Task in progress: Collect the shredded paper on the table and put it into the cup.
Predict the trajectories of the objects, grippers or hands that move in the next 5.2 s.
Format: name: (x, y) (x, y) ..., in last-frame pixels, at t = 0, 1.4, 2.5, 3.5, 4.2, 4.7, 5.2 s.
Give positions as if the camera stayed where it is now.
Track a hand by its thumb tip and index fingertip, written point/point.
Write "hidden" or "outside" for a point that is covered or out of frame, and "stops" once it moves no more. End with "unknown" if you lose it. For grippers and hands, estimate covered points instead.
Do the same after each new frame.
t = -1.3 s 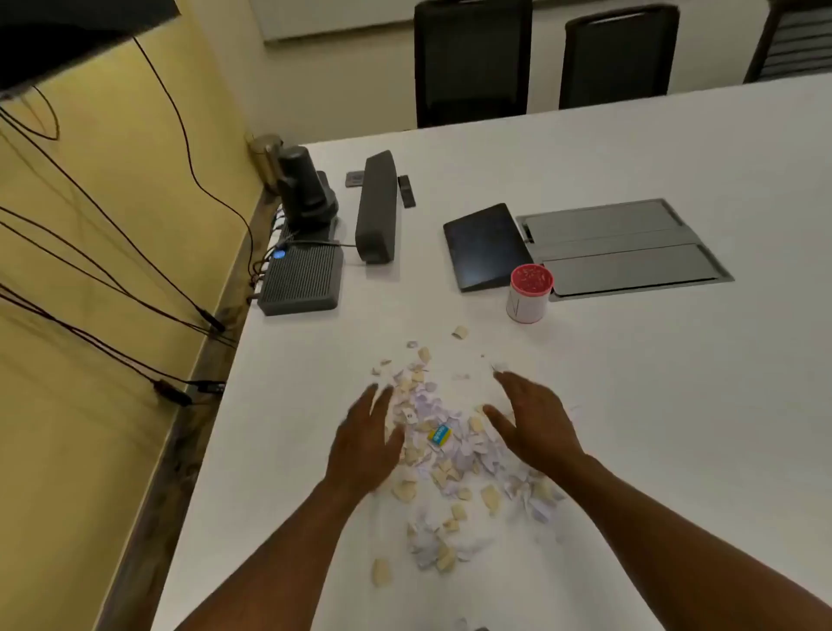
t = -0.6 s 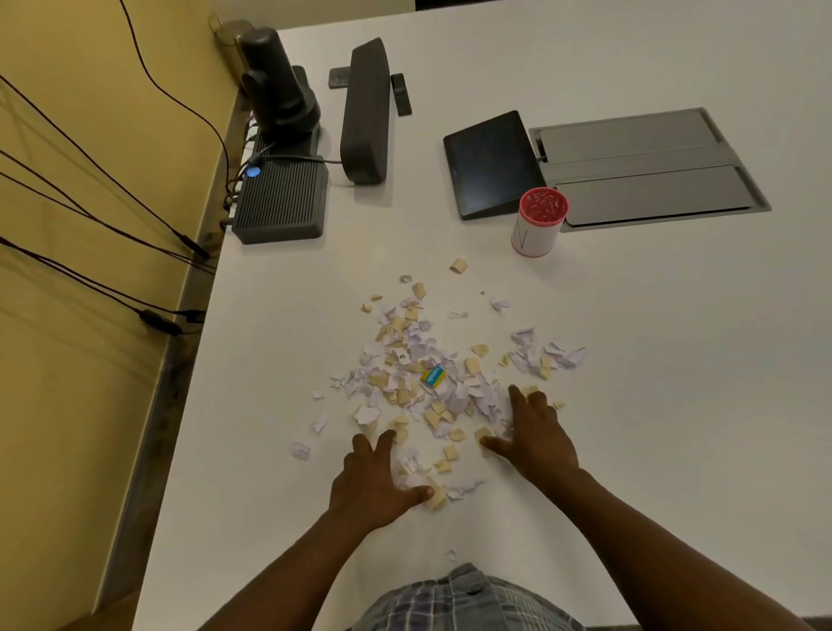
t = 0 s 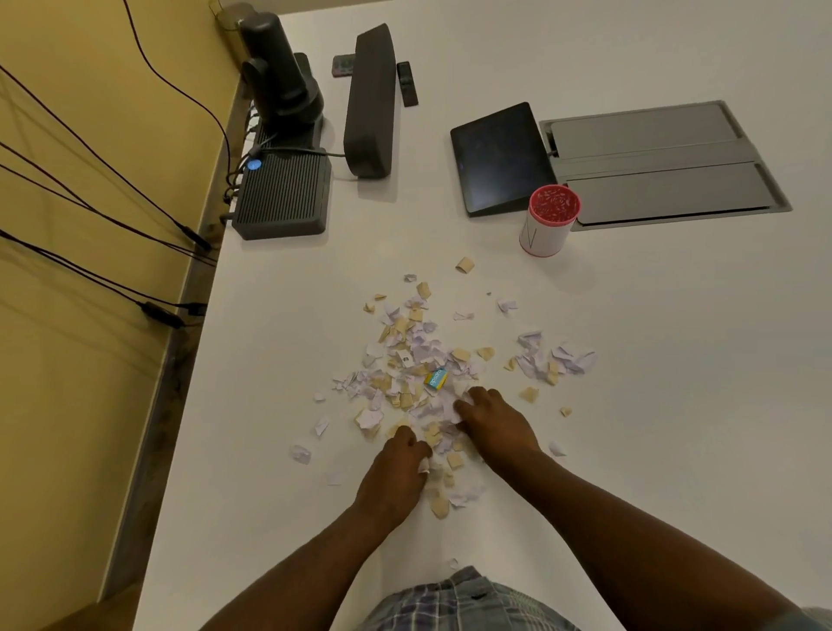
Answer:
pile of shredded paper: (419, 384) (456, 389) (456, 389) (456, 389) (456, 389) (456, 389) (435, 386)
handful of paper scraps: (460, 410) (562, 183) hidden hidden hidden hidden hidden
handful of paper scraps: (424, 458) (414, 378) (418, 374) (557, 189) hidden hidden hidden
left hand: (426, 465)/(431, 449) (411, 379)/(411, 364) (414, 374)/(417, 359) (555, 185)/(550, 174) (573, 192)/(562, 182) (451, 316)/(450, 306) (438, 395)/(432, 355)
right hand: (463, 419)/(460, 403) (563, 180)/(568, 178) (559, 175)/(558, 173) (518, 353)/(539, 323) (519, 351)/(547, 326) (516, 359)/(534, 329) (447, 388)/(463, 345)

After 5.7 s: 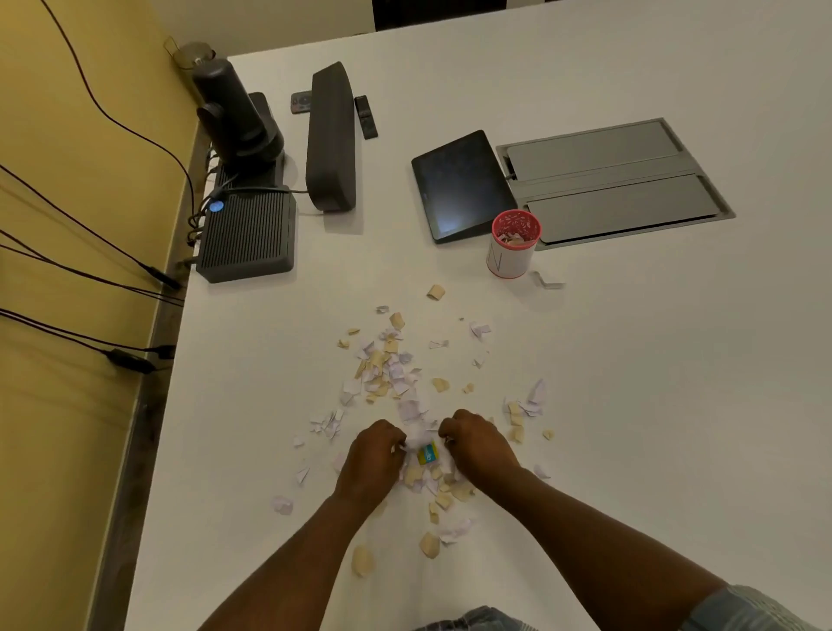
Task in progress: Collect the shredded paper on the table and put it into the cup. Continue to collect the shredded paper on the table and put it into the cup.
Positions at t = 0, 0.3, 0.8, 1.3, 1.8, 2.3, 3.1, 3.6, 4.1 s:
pile of shredded paper: (419, 442) (441, 457) (441, 457) (441, 457) (441, 457) (441, 457) (441, 457) (441, 457) (404, 452)
handful of paper scraps: (442, 436) (460, 424) (504, 287) (506, 234) (514, 233) hidden hidden hidden hidden
handful of paper scraps: (402, 445) (387, 437) (382, 400) (386, 393) (399, 381) (467, 257) (525, 233) (517, 228) hidden
left hand: (397, 446)/(402, 450) (397, 441)/(398, 434) (394, 401)/(392, 395) (398, 395)/(395, 389) (409, 383)/(408, 378) (477, 258)/(474, 253) (532, 224)/(524, 208) (443, 324)/(437, 311) (409, 515)/(361, 442)
right hand: (453, 436)/(441, 431) (462, 421)/(454, 416) (500, 275)/(501, 274) (505, 231)/(523, 218) (563, 223)/(561, 219) (502, 318)/(517, 295) (492, 345)/(508, 313) (485, 372)/(496, 344) (415, 458)/(431, 409)

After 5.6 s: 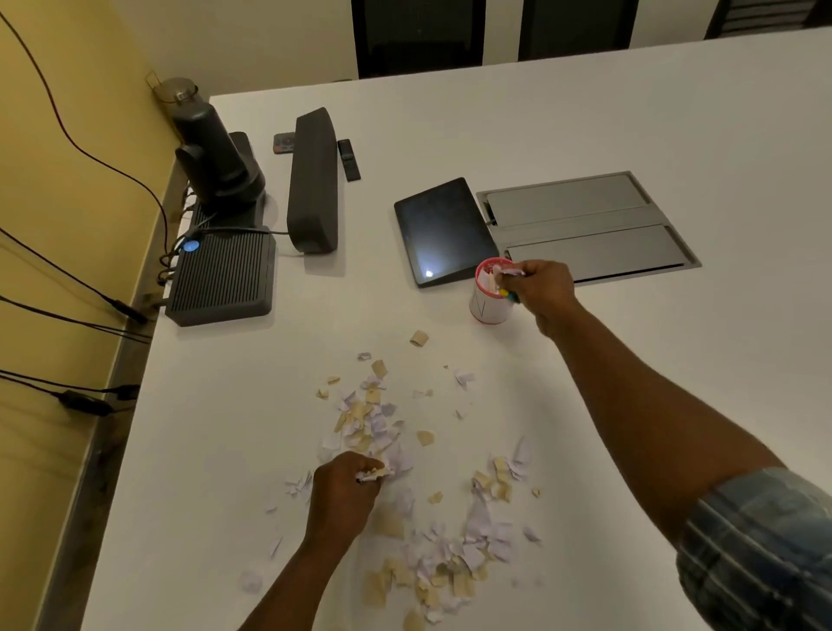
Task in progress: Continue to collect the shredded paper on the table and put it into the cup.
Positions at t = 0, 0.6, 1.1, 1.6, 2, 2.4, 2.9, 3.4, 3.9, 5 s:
pile of shredded paper: (429, 520) (429, 520) (429, 520) (429, 520) (429, 520) (429, 520) (429, 520) (416, 543) (422, 532) (418, 497)
blue and yellow paper scrap: (506, 293) (489, 287) (491, 288) (491, 288) hidden hidden hidden hidden hidden hidden
handful of paper scraps: (373, 472) (369, 461) (384, 435) (473, 302) (512, 278) (513, 281) (502, 282) hidden hidden hidden
handful of paper scraps: hidden hidden hidden hidden hidden hidden hidden hidden (456, 559) (501, 271)
handful of paper scraps: hidden hidden hidden hidden hidden hidden hidden hidden (410, 573) (352, 452)
left hand: (383, 480)/(380, 473) (378, 466)/(375, 455) (392, 442)/(393, 431) (487, 309)/(478, 304) (517, 274)/(499, 253) (511, 290)/(510, 258) (377, 509)/(366, 471) outside/(382, 551) (404, 576)/(410, 574) (366, 447)/(362, 438)
right hand: (496, 276)/(504, 273) (494, 278)/(503, 264) (500, 269)/(505, 264) (489, 456)/(508, 423) (476, 479)/(503, 436) (481, 478)/(503, 437) (494, 503)/(523, 455) (446, 584)/(460, 505) (474, 574)/(466, 569) (501, 258)/(510, 269)

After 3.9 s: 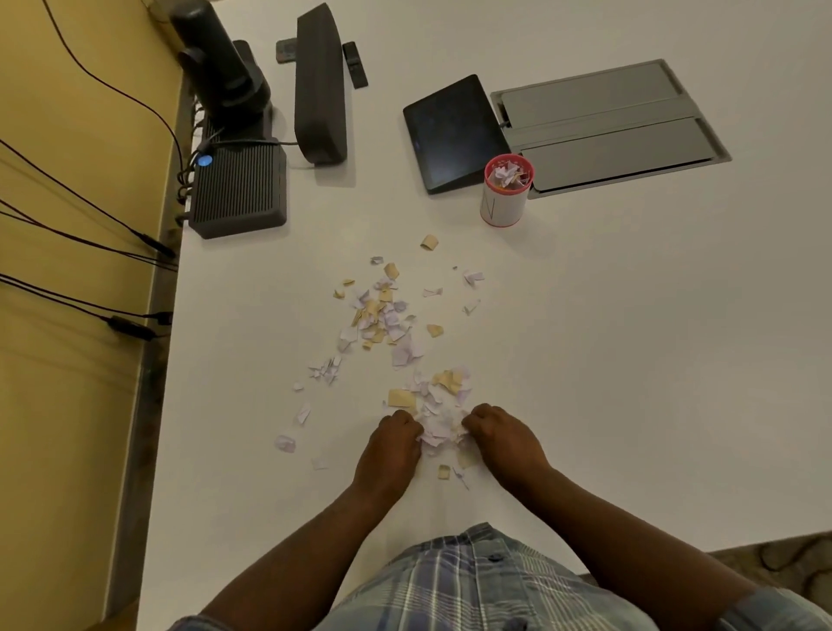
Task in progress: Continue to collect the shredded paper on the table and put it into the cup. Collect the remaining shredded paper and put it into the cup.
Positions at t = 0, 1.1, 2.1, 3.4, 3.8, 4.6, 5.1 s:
pile of shredded paper: (432, 406) (423, 371) stops
handful of paper scraps: (462, 427) (509, 163) (506, 173) hidden hidden hidden hidden
handful of paper scraps: (421, 436) (366, 337) (374, 334) hidden hidden hidden hidden
left hand: (416, 438)/(422, 438) (380, 332)/(376, 326) (387, 330)/(385, 323) (514, 184)/(507, 179) (514, 178)/(518, 162) (363, 421)/(350, 388) (348, 478)/(280, 442)
right hand: (478, 438)/(470, 434) (509, 149)/(519, 160) (509, 167)/(517, 157) (483, 336)/(507, 304) (485, 337)/(508, 305) (521, 418)/(550, 382) (454, 513)/(472, 424)

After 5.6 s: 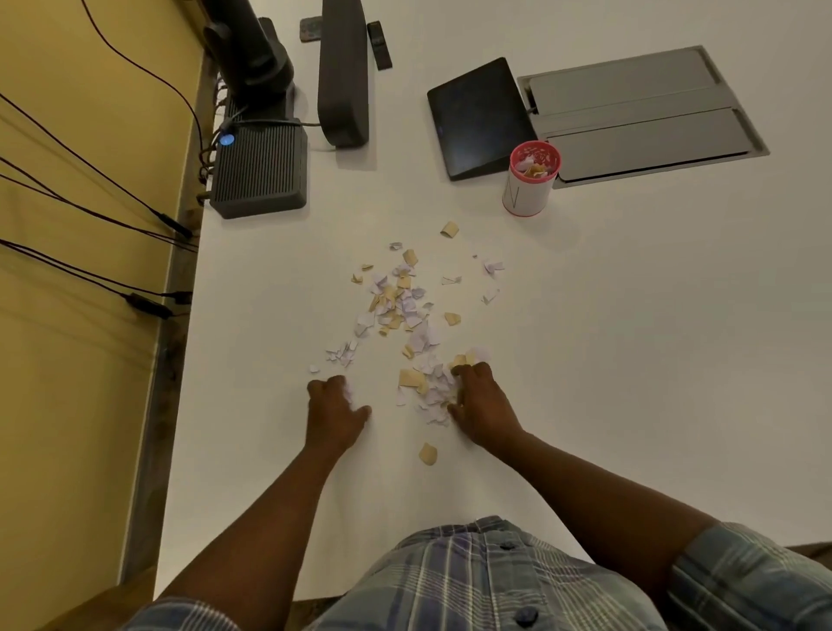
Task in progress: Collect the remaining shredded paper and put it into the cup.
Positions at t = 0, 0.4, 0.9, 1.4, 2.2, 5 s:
pile of shredded paper: (419, 351) (421, 347) (417, 317) stops
handful of paper scraps: hidden (464, 350) (450, 376) (505, 263) hidden hidden
handful of paper scraps: hidden (415, 371) (425, 375) (397, 318) (403, 326) (539, 166)
left hand: (371, 411)/(347, 387) (432, 390)/(404, 346) (418, 371)/(423, 366) (406, 318)/(404, 310) (409, 322)/(409, 317) (536, 166)/(540, 159)
right hand: (450, 407)/(456, 370) (455, 365)/(482, 325) (465, 380)/(460, 379) (508, 264)/(510, 274) (528, 164)/(537, 155) (508, 302)/(533, 273)

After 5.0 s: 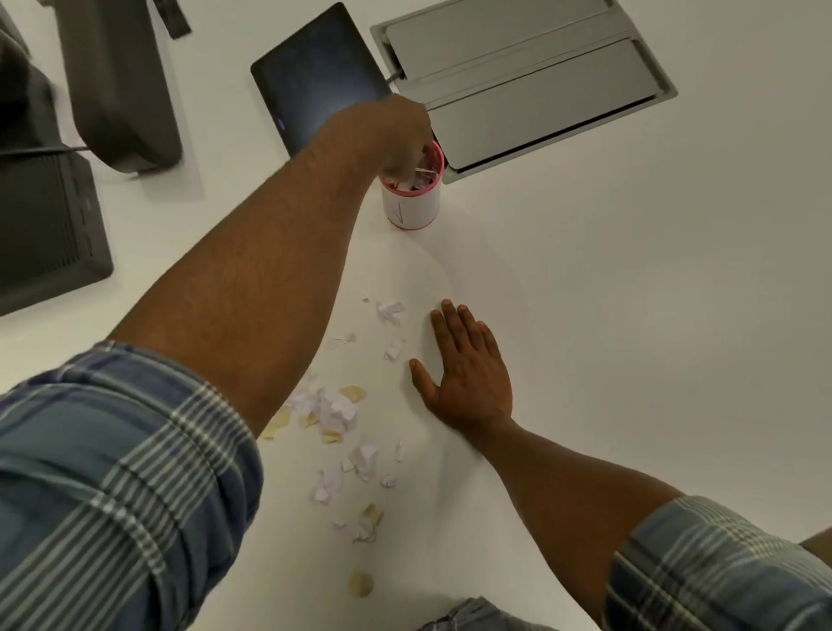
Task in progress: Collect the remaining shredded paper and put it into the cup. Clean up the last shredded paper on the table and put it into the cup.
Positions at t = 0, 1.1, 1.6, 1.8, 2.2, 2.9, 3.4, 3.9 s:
pile of shredded paper: (331, 416) (295, 396) (280, 377) stops
handful of paper scraps: hidden hidden (347, 454) (379, 473) (361, 491) (392, 450) (418, 202) hidden
handful of paper scraps: hidden hidden (337, 498) (343, 545) (356, 538) (310, 481) (282, 426) (281, 472)
left hand: (410, 179)/(416, 164) (269, 467)/(241, 436) (349, 506)/(333, 468) (356, 562)/(321, 501) (372, 559)/(354, 502) (318, 477)/(313, 474) (298, 419)/(292, 418) (305, 459)/(301, 457)
right hand: (418, 359)/(442, 309) (351, 376)/(366, 320) (369, 480)/(352, 462) (376, 493)/(378, 433) (378, 519)/(346, 465) (400, 451)/(384, 446) (409, 214)/(411, 198) (406, 174)/(411, 152)

